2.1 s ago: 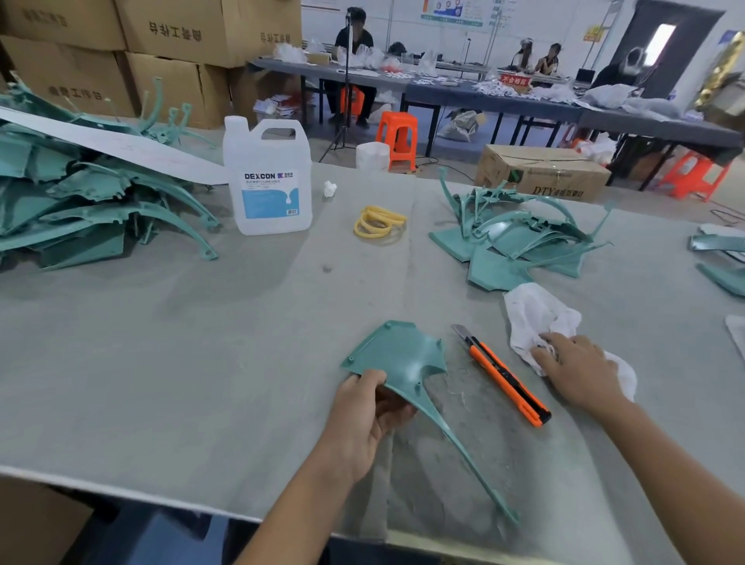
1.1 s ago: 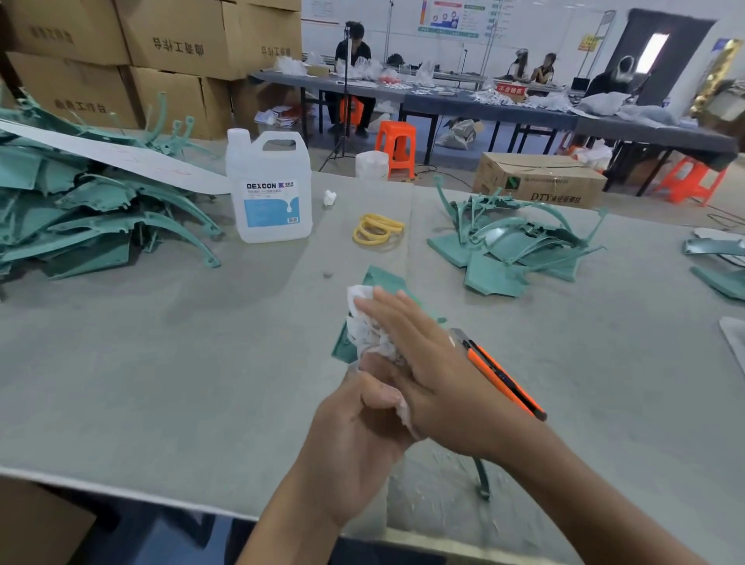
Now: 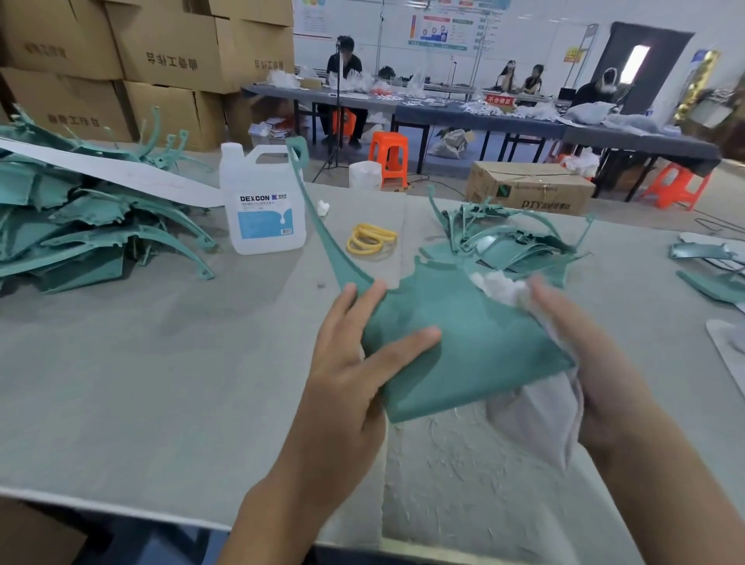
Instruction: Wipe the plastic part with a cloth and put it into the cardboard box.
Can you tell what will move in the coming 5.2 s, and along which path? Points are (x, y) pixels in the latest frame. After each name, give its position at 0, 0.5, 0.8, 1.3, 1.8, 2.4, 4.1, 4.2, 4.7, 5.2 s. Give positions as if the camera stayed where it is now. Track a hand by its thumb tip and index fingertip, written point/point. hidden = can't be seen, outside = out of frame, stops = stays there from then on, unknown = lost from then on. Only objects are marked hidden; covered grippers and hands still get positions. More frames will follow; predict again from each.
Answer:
green plastic part with long arm: (448, 338) (422, 400) (408, 394) (359, 332) (378, 344) (401, 399) hidden hidden hidden hidden
white cloth: (541, 402) (525, 407) (411, 350) (388, 359) (395, 374) (403, 330) hidden hidden hidden (533, 338)
left hand: (379, 366)/(428, 323) (349, 319)/(377, 334) (387, 310)/(427, 329) (357, 310)/(396, 299) (343, 316)/(399, 323) (415, 361)/(421, 328) unknown
right hand: (520, 285)/(469, 297) (479, 355)/(472, 362) (425, 345)/(402, 319) (381, 380)/(381, 335) (392, 403)/(393, 378) (404, 344)/(410, 329) unknown

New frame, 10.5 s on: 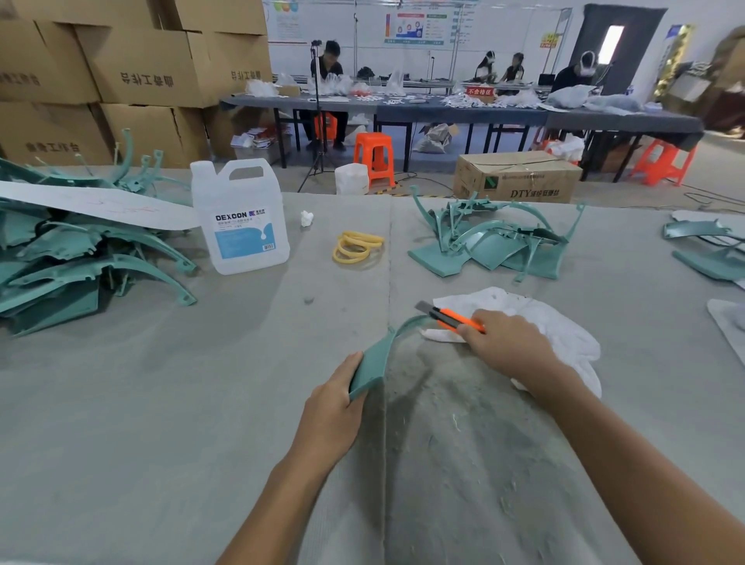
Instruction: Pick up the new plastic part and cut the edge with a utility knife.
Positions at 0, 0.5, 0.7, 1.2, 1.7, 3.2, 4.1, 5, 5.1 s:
orange utility knife: (456, 320) (419, 356) (396, 367) (469, 317) (406, 340) (424, 388) (411, 358) (421, 346) (428, 357)
green plastic part with long arm: (376, 359) (372, 360) (360, 355) (363, 353) (345, 356) (359, 438) (356, 440) (355, 451) (354, 457)
left hand: (369, 379)/(367, 354) (364, 380)/(356, 350) (358, 368)/(353, 346) (362, 372)/(354, 346) (341, 385)/(343, 413) (406, 440)/(357, 410) (405, 450)/(352, 400) (408, 469)/(351, 424) (406, 456)/(352, 405)
right hand: (465, 323)/(477, 336) (429, 369)/(433, 383) (407, 381)/(411, 396) (473, 325)/(481, 343) (414, 354)/(425, 365) (436, 399)/(431, 384) (414, 366)/(418, 357) (425, 356)/(425, 338) (435, 369)/(430, 345)

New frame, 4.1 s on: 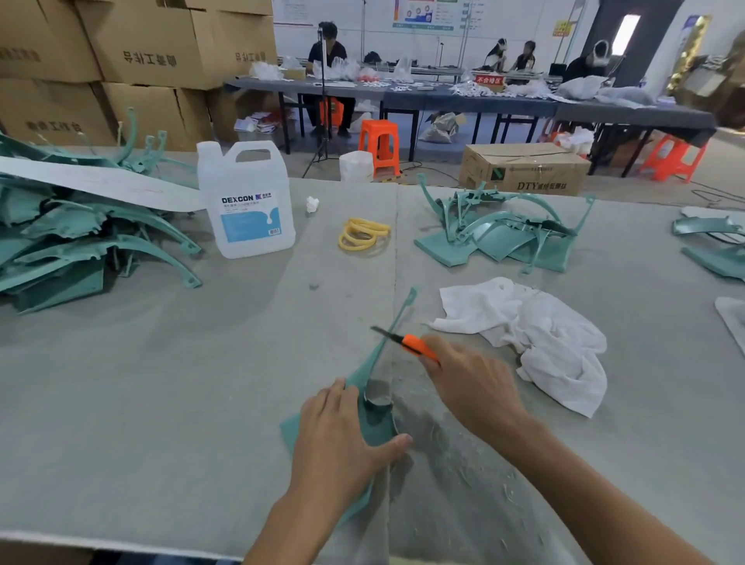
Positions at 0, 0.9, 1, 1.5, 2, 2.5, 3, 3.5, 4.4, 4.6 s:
orange utility knife: (418, 346) (428, 334) (435, 345) (466, 332) (449, 323) (442, 324) (441, 330) (450, 322) (432, 338) (433, 334)
green plastic part with long arm: (361, 425) (360, 436) (359, 441) (358, 461) stops
left hand: (410, 436)/(357, 386) (414, 455)/(356, 410) (412, 441)/(358, 391) (400, 333)/(396, 350) (393, 331)/(388, 349) (394, 330)/(390, 350) stops
right hand: (420, 353)/(424, 346) (432, 344)/(432, 326) (441, 357)/(437, 333) (466, 343)/(461, 350) (446, 328)/(443, 346) (444, 334)/(445, 336) (448, 338)/(452, 331) (454, 331)/(456, 329) (437, 348)/(438, 330) (436, 344)/(441, 329)

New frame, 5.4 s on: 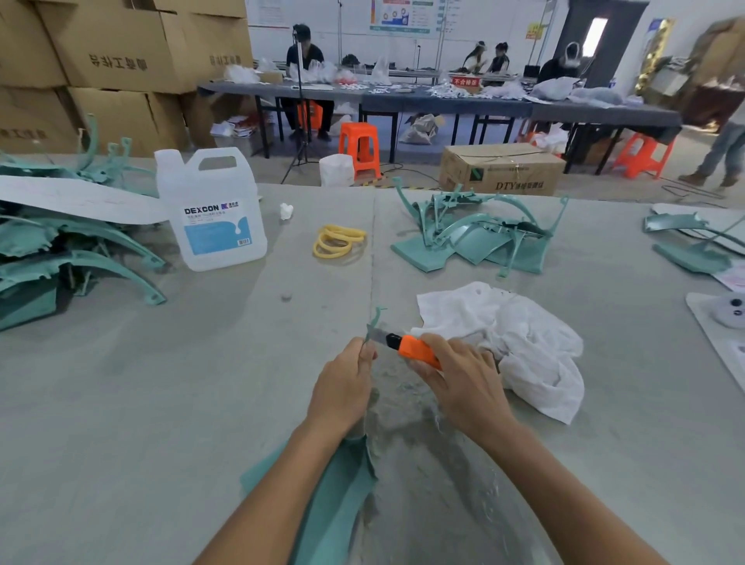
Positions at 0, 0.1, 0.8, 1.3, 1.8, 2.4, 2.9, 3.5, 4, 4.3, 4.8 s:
orange utility knife: (413, 348) (414, 346) (438, 404) (396, 438) (395, 430) (399, 433) (418, 410) (412, 402) (416, 404) (414, 391) (414, 389)
green plastic part with long arm: (339, 481) (339, 482) (333, 473) (343, 469) (343, 468) (345, 468) (348, 416) (347, 414) (354, 398) stops
left hand: (366, 343)/(371, 362) (365, 342)/(370, 362) (384, 504)/(320, 430) (377, 518)/(324, 476) (377, 517)/(324, 478) (379, 520)/(327, 478) (364, 451)/(345, 400) (371, 448)/(341, 398) (375, 440)/(349, 387) (376, 439)/(348, 385) (378, 436)/(346, 381)
right hand: (416, 357)/(419, 339) (417, 357)/(420, 337) (437, 426)/(434, 404) (404, 443)/(396, 426) (401, 438)/(395, 418) (406, 439)/(402, 425) (425, 419)/(420, 405) (419, 406)/(424, 405) (423, 410)/(430, 409) (419, 397)/(422, 393) (420, 396)/(422, 391)

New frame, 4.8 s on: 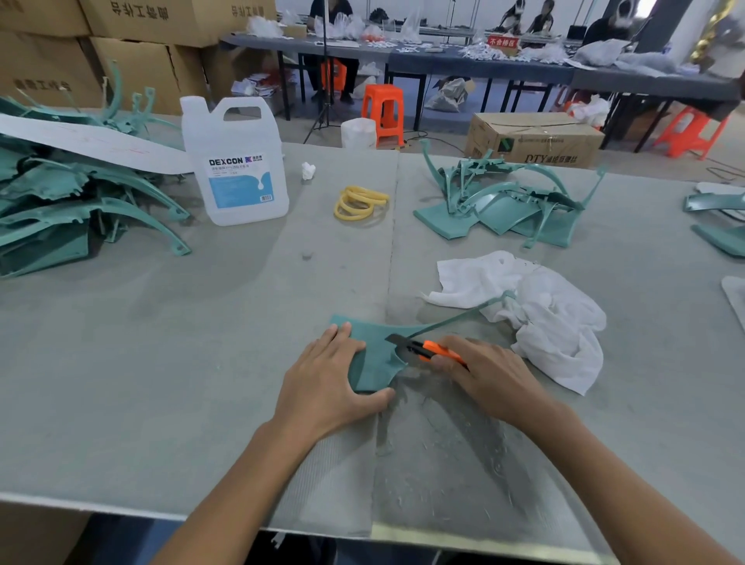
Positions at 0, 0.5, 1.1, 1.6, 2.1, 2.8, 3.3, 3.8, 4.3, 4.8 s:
orange utility knife: (431, 350) (445, 373) (441, 368) (442, 362) (443, 365) (443, 388) (466, 364) (410, 372) (419, 335) (386, 350)
green plastic part with long arm: (371, 353) (366, 353) (368, 356) (367, 356) (367, 357) (367, 356) (358, 359) (367, 332) (367, 330) (356, 323)
left hand: (392, 390)/(363, 338) (382, 389)/(355, 347) (380, 387)/(356, 345) (379, 386)/(356, 345) (379, 386)/(355, 346) (378, 386)/(355, 346) (358, 411)/(350, 357) (340, 361)/(353, 338) (343, 361)/(357, 336) (332, 344)/(340, 347)
right hand: (436, 356)/(438, 353) (449, 381)/(452, 378) (447, 375)/(449, 372) (446, 369)/(454, 367) (448, 372)/(458, 371) (448, 397)/(453, 381) (466, 374)/(475, 379) (414, 386)/(412, 389) (421, 340)/(429, 354) (386, 363)/(385, 368)

